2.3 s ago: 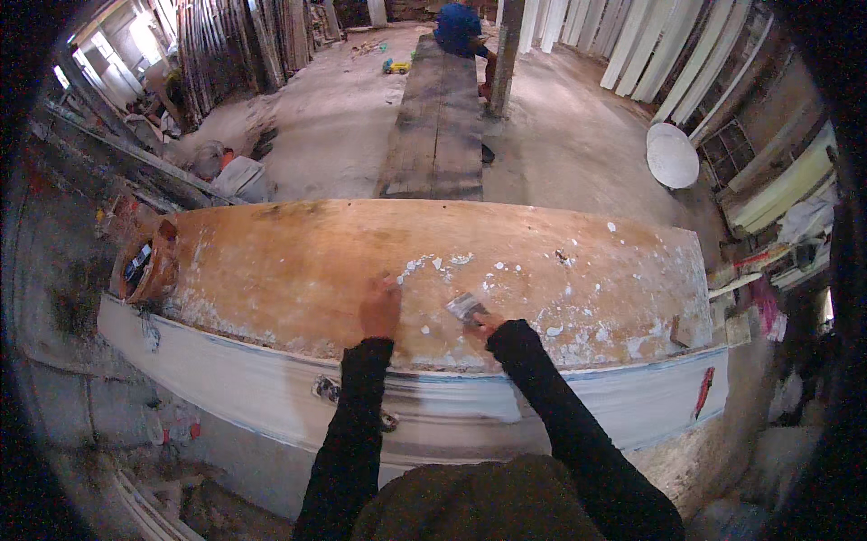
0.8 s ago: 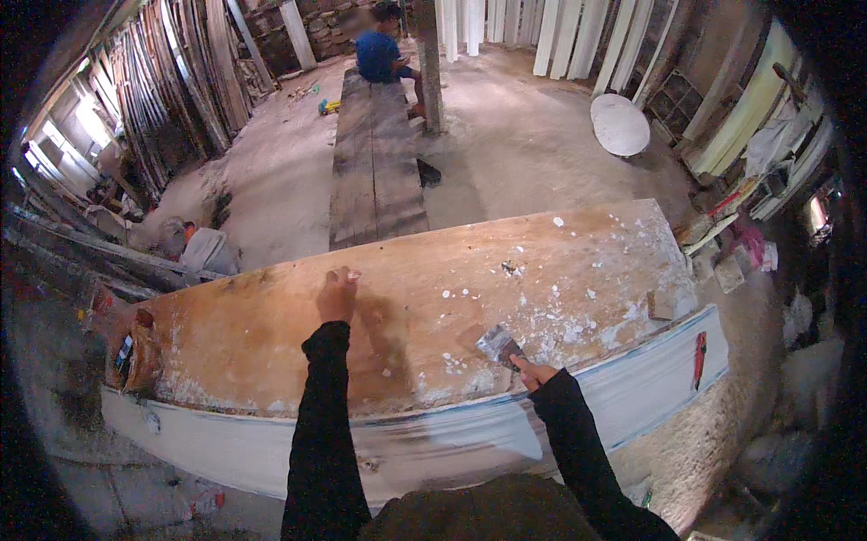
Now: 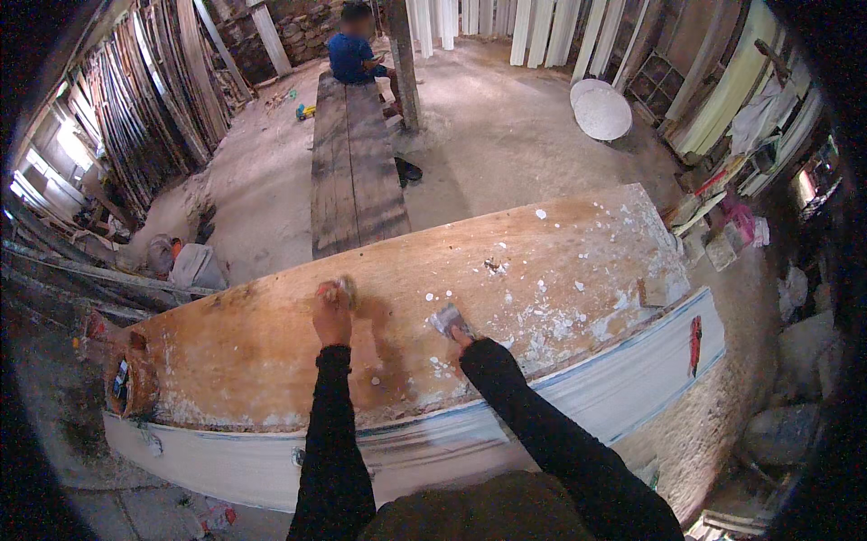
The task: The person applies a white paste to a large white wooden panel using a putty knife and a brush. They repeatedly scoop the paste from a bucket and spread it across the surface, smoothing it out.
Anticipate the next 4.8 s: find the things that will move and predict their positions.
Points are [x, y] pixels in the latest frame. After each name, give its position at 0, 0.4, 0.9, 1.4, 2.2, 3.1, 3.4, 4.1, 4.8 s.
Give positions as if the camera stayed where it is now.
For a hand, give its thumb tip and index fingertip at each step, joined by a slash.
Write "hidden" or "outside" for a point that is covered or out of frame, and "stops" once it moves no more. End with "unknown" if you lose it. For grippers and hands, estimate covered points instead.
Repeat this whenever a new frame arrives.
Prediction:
red-handled paintbrush: [337, 289] [323, 349] [335, 390] [339, 391] [335, 390] [334, 385] [331, 386] stops
wide metal putty knife: [448, 322] [453, 327] [462, 315] [460, 298] [438, 328] [446, 359] [471, 365] [456, 375] [456, 375]
left hand: [341, 291]/[335, 288] [323, 346]/[321, 344] [337, 390]/[334, 387] [337, 388]/[338, 383] [337, 387]/[335, 381] [334, 382]/[337, 382] stops
right hand: [456, 352]/[451, 337] [457, 351]/[458, 343] [463, 337]/[466, 330] [461, 322]/[464, 315] [448, 359]/[450, 350] [472, 373]/[467, 364] [471, 374]/[459, 367] [454, 374]/[448, 368] [465, 376]/[456, 362]

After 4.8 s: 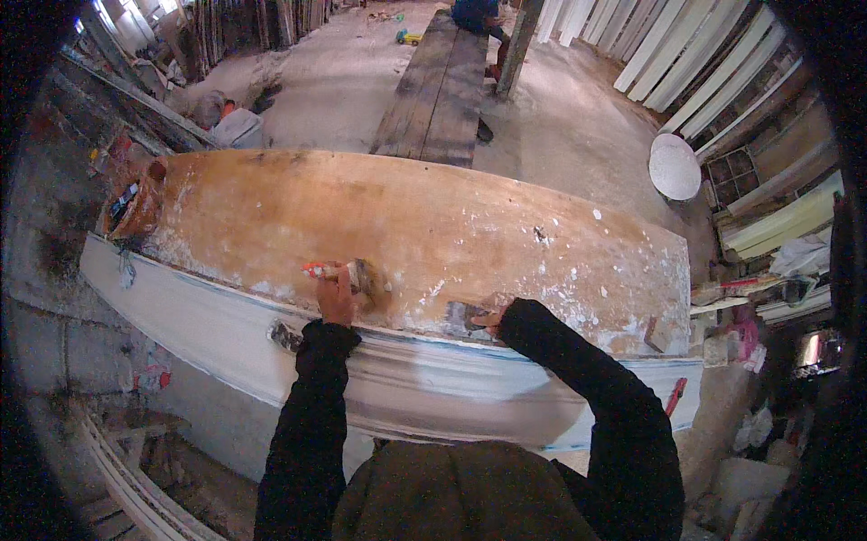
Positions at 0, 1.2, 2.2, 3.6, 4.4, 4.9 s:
red-handled paintbrush: [341, 273] [469, 280] [334, 263] [418, 210] [471, 206] [443, 155]
wide metal putty knife: [466, 318] [537, 302] [451, 308] [574, 342] [570, 361] [577, 366]
left hand: [347, 269]/[347, 268] [470, 286]/[464, 277] [340, 264]/[337, 257] [425, 221]/[425, 209] [475, 213]/[478, 201] [453, 168]/[450, 159]
right hand: [475, 322]/[471, 306] [549, 332]/[544, 314] [468, 334]/[462, 316] [576, 377]/[577, 358] [570, 397]/[574, 379] [574, 401]/[580, 382]

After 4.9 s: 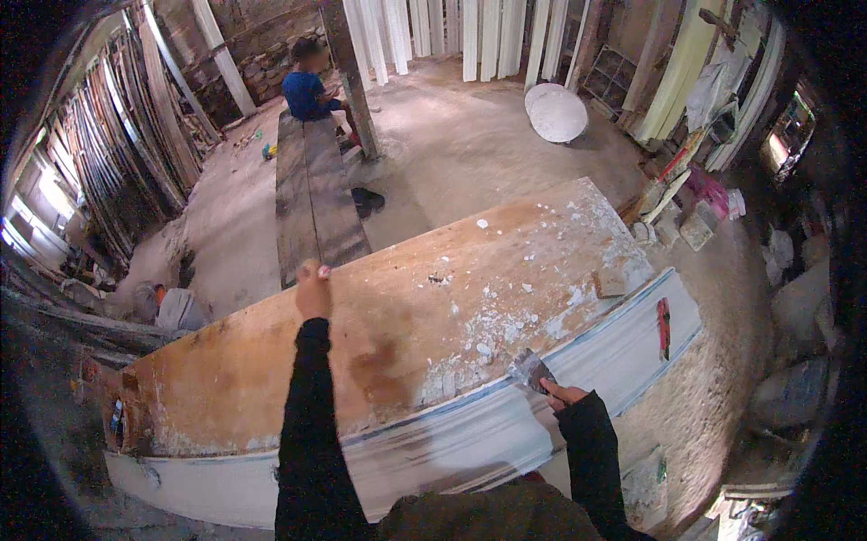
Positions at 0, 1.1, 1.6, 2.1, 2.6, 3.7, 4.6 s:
red-handled paintbrush: [317, 269] [427, 254] [395, 347] [372, 407] [376, 408] [383, 410] [363, 407]
wide metal putty knife: [534, 372] [566, 349] [502, 328] [461, 288] [460, 278] [463, 306] [455, 264]
left hand: [331, 275]/[324, 268] [434, 255]/[429, 246] [406, 334]/[402, 330] [372, 405]/[368, 403] [376, 405]/[373, 403] [384, 407]/[381, 405] [364, 407]/[362, 404]
right hand: [551, 401]/[545, 383] [591, 375]/[581, 356] [525, 334]/[509, 320] [466, 298]/[452, 282] [452, 281]/[441, 265] [458, 311]/[448, 296] [446, 285]/[438, 270]

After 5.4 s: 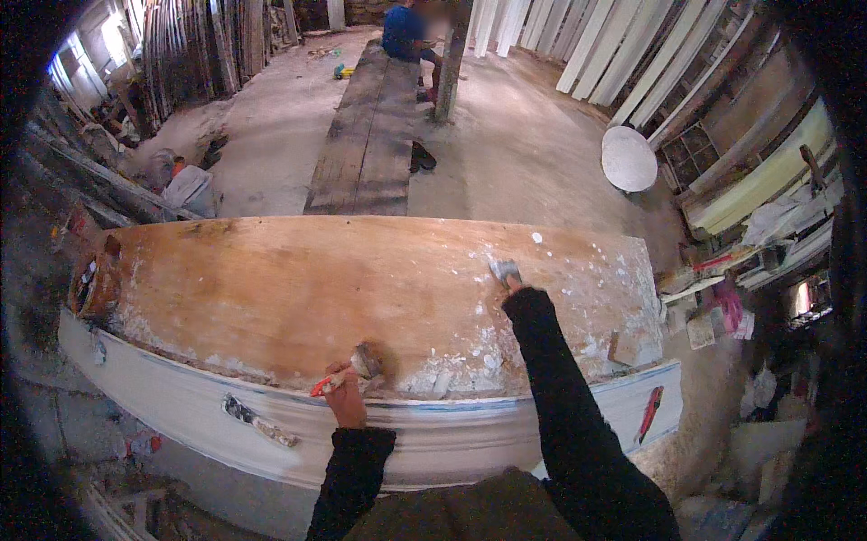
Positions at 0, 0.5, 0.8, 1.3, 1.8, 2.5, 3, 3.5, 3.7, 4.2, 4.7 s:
red-handled paintbrush: [348, 372] [349, 372] [348, 371] [349, 372] [354, 371] [356, 371] [355, 372] [354, 372] [348, 371] [351, 372] [282, 289]
wide metal putty knife: [505, 272] [480, 293] [471, 271] [469, 296] [467, 280] [445, 229] [433, 271] [429, 280] [424, 277] [425, 301] [435, 288]
left hand: [350, 370]/[348, 366] [352, 371]/[349, 367] [353, 370]/[350, 366] [352, 369]/[351, 366] [356, 370]/[354, 367] [357, 371]/[354, 366] [354, 374]/[353, 370] [355, 371]/[353, 367] [352, 370]/[348, 366] [354, 371]/[352, 367] [276, 298]/[273, 294]
right hand: [492, 280]/[490, 263] [481, 303]/[479, 286] [472, 291]/[472, 274] [474, 312]/[473, 295] [467, 298]/[466, 281] [431, 238]/[432, 220] [437, 297]/[438, 275] [434, 309]/[436, 295] [429, 300]/[433, 294] [434, 321]/[433, 312] [423, 306]/[426, 299]

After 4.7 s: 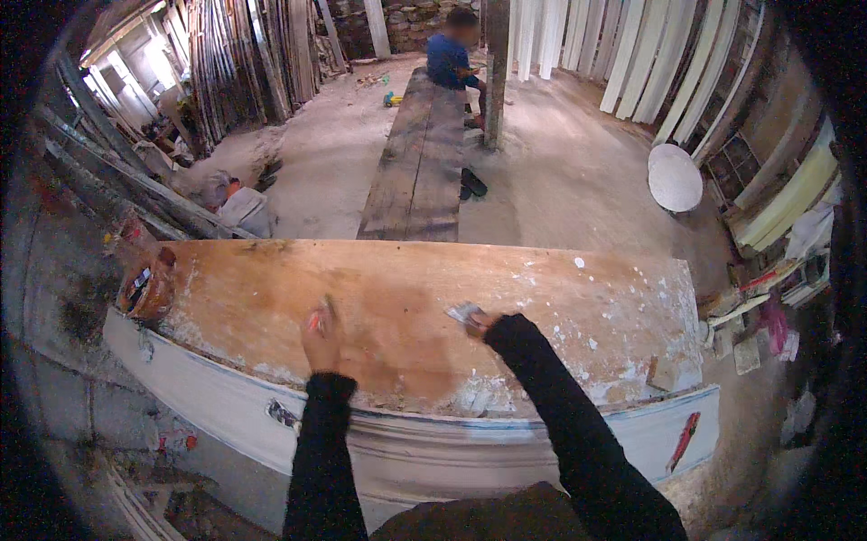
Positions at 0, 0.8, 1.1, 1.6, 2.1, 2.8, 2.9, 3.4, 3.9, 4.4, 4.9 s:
red-handled paintbrush: [321, 316] [326, 262] [394, 263] [416, 257] [557, 290] [566, 329] [484, 321] [402, 385] [392, 391] stops
wide metal putty knife: [466, 315] [516, 364] [537, 364] [550, 370] [566, 378] [582, 394] [573, 403] [577, 382] [556, 378] [521, 381] [488, 386]
left hand: [315, 325]/[312, 321] [335, 269]/[332, 258] [406, 275]/[402, 264] [422, 269]/[421, 256] [559, 301]/[562, 290] [566, 333]/[568, 327] [486, 323]/[489, 319] [407, 386]/[407, 383] [395, 391]/[393, 386] stops
right hand: [454, 332]/[457, 326] [544, 393]/[526, 370] [559, 394]/[547, 375] [569, 402]/[560, 380] [586, 413]/[577, 392] [595, 429]/[591, 406] [591, 429]/[583, 411] [596, 388]/[589, 384] [569, 383]/[566, 381] [534, 399]/[523, 388] [494, 394]/[491, 382]

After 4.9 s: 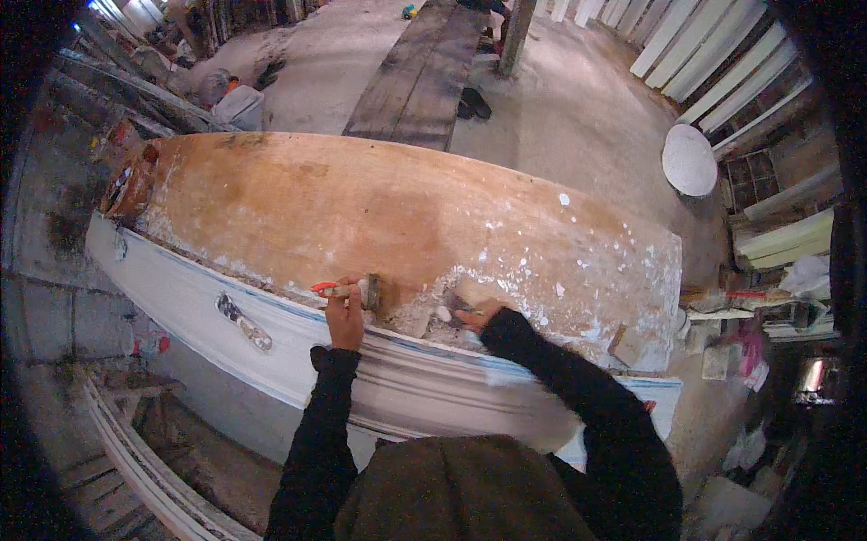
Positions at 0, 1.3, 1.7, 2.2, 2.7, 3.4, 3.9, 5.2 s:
red-handled paintbrush: [349, 289] [363, 284] [362, 278] [357, 277] [350, 271] [436, 482] outside outside
wide metal putty knife: [457, 307] [451, 306] [412, 290] [579, 327] [619, 315] outside outside outside
small square wooden piece: [626, 345] [626, 345] [626, 345] hidden hidden outside outside hidden
left hand: [356, 288]/[355, 282] [362, 283]/[360, 277] [357, 279]/[354, 275] [355, 274]/[356, 271] [347, 265]/[345, 255] [536, 342]/[537, 308] outside outside
right hand: [460, 318]/[462, 304] [459, 317]/[462, 310] [415, 307]/[410, 301] [593, 358]/[606, 343] [613, 337]/[630, 317] outside outside outside

